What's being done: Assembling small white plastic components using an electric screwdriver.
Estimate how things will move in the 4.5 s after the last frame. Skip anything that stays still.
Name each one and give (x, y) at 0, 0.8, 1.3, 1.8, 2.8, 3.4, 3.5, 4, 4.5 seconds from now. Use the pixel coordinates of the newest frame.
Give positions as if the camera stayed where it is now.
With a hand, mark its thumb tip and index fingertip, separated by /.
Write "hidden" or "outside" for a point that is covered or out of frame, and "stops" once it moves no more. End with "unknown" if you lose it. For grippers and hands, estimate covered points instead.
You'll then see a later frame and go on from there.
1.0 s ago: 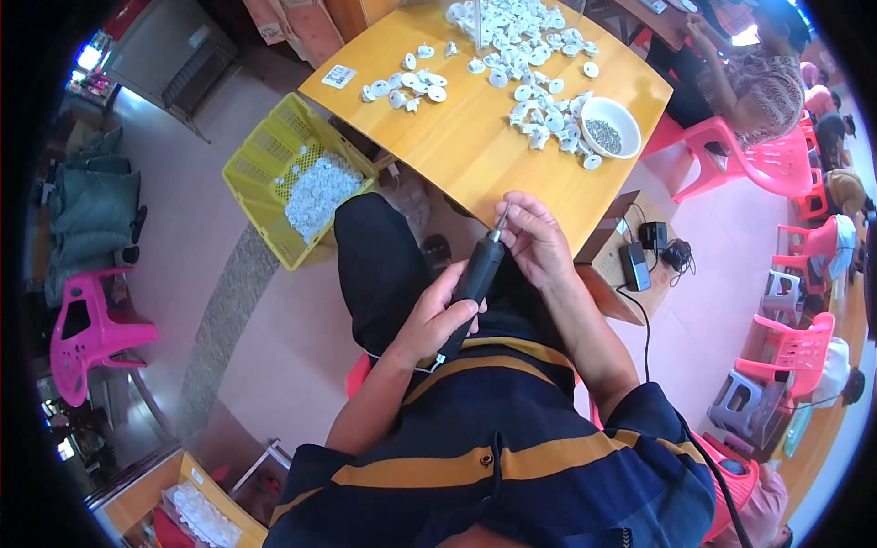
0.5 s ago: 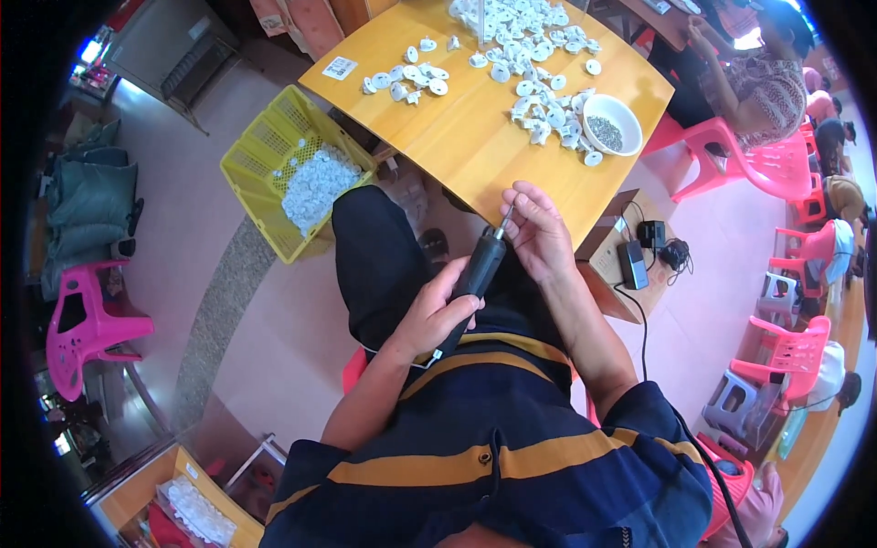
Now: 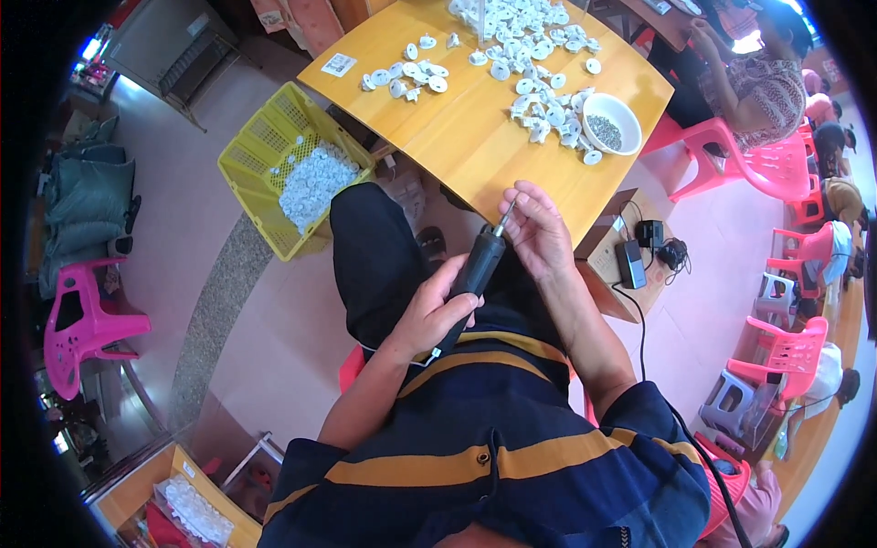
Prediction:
small white plastic component: (592, 156) (592, 156) (592, 156) (592, 156) (592, 156) (584, 162) (574, 166) (540, 180) (522, 191)
left hand: (474, 300)/(482, 262) (470, 294)/(465, 250) (475, 298)/(475, 259) stops
right hand: (523, 198)/(517, 184) (512, 202)/(508, 190) (521, 199)/(515, 187) (514, 201)/(508, 184) (588, 160)/(600, 153) (585, 164)/(591, 163) (574, 168)/(582, 163) (544, 179)/(542, 166) (521, 186)/(515, 174)

